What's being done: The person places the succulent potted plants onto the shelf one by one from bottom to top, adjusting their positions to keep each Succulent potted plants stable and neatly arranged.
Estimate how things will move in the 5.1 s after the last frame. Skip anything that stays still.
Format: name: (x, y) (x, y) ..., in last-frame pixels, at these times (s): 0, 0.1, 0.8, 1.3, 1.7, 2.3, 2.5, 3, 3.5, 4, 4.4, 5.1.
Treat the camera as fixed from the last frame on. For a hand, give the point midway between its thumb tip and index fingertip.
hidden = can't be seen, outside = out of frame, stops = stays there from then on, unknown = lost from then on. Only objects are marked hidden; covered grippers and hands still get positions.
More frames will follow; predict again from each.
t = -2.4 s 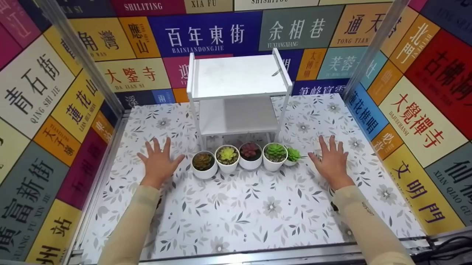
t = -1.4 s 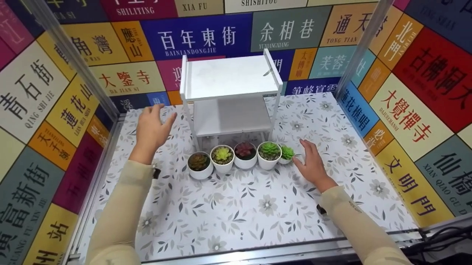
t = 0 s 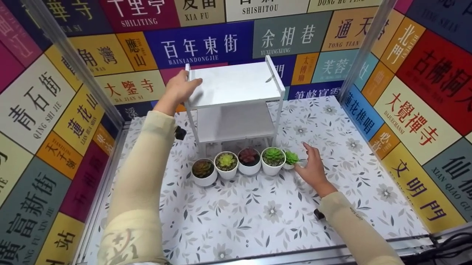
small green succulent in small white pot: (291, 160) (291, 160) (291, 160) (291, 160) (291, 160) (291, 160) (291, 160) (290, 160) (291, 159) (291, 159) (293, 159) (299, 152)
right hand: (303, 150) (303, 150) (301, 152) (299, 154) (297, 155) (295, 155) (295, 155) (294, 156) (295, 155) (293, 155) (297, 155) (303, 147)

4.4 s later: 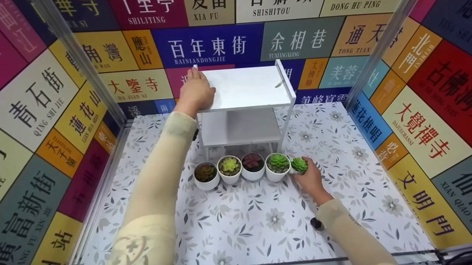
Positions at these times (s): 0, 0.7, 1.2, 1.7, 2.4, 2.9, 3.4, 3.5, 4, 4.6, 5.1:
small green succulent in small white pot: (298, 166) (305, 159) (297, 155) (289, 153) (280, 147) (279, 144) (278, 142) (277, 141) (274, 142) (272, 139) (270, 136)
right hand: (302, 162) (309, 155) (301, 150) (293, 148) (285, 142) (283, 139) (281, 137) (281, 136) (278, 137) (275, 135) (275, 134)

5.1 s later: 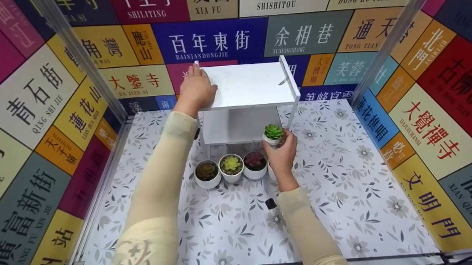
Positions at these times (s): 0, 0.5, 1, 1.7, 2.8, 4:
right hand: (278, 132) (279, 132) (278, 134) (278, 133) (281, 134) (290, 147)

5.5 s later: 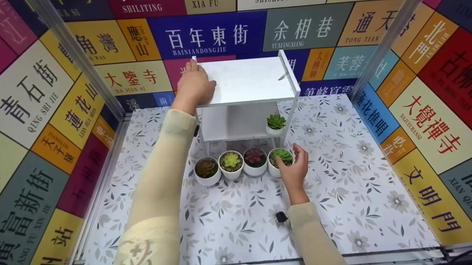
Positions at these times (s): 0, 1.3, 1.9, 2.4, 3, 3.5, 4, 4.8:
right hand: (289, 147) (286, 153) (284, 155) stops

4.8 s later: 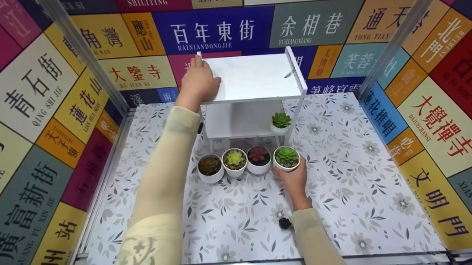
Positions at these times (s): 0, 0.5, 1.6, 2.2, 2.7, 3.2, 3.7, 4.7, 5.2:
green succulent in larger white pot with pebbles: (286, 159) (286, 158) (287, 156) (286, 155) (284, 156) (284, 156) (282, 156) (280, 155) (279, 152)

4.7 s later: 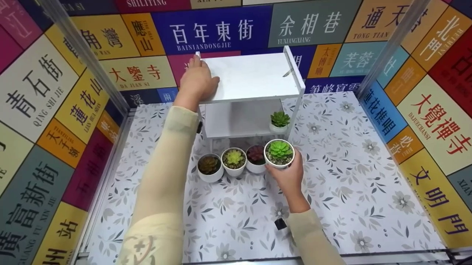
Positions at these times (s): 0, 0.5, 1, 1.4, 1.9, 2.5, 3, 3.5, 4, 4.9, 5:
green succulent in larger white pot with pebbles: (279, 154) (278, 151) (277, 149) (278, 148) (279, 145) (277, 142) (276, 141) (272, 139) (270, 138) (268, 135) (267, 134)
right hand: (283, 151) (281, 149) (281, 147) (282, 146) (282, 143) (281, 141) (279, 139) (276, 136) (274, 136) (271, 132) (271, 132)

